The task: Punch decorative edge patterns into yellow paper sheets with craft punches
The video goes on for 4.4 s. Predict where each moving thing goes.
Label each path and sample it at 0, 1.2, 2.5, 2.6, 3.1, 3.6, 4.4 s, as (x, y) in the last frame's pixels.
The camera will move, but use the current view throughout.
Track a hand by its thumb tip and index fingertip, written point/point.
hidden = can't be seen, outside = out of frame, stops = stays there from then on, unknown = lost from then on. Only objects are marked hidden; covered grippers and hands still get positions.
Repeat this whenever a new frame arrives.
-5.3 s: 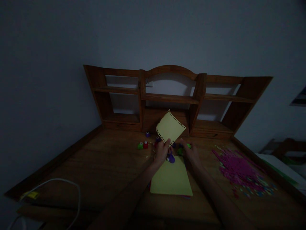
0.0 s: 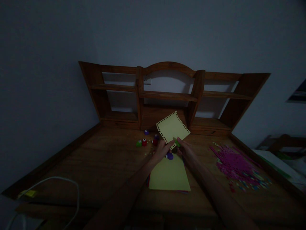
left hand: (174, 141)/(174, 146) (174, 141)/(174, 146) (175, 140)/(177, 140) (176, 140)/(178, 138) (181, 143)/(181, 141) (181, 144)/(179, 140) (174, 136)/(175, 137)

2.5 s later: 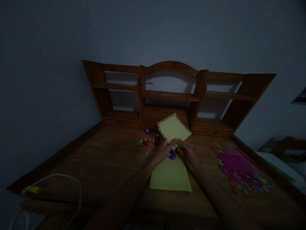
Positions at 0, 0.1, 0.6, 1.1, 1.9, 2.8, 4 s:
yellow paper sheet with punched edges: (174, 130) (174, 129) (174, 129) (173, 128) (173, 128) (173, 132) (158, 127)
left hand: (177, 140)/(179, 140) (178, 140)/(180, 138) (183, 144)/(182, 141) (182, 144)/(181, 140) (175, 136)/(177, 137) (175, 137)/(176, 136) (163, 132)/(165, 135)

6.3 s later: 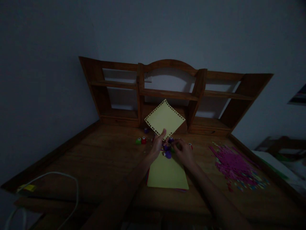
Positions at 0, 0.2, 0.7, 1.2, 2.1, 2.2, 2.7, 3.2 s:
yellow paper sheet with punched edges: (165, 119) (160, 119) (159, 118) (158, 119) (166, 121) (168, 122) (171, 123) (167, 124)
purple craft punch: (168, 154) (167, 153) (167, 148) (168, 147) (178, 140) stops
left hand: (166, 128)/(167, 138) (164, 128)/(166, 134) (162, 127)/(164, 137) (161, 127)/(164, 138) (167, 130)/(169, 136) (168, 131)/(170, 139) (174, 135)/(172, 135) (173, 135)/(172, 132)
right hand: (174, 144)/(173, 145) (168, 149)/(170, 151) (166, 148)/(164, 150) (169, 149)/(166, 146) (181, 136)/(177, 140) stops

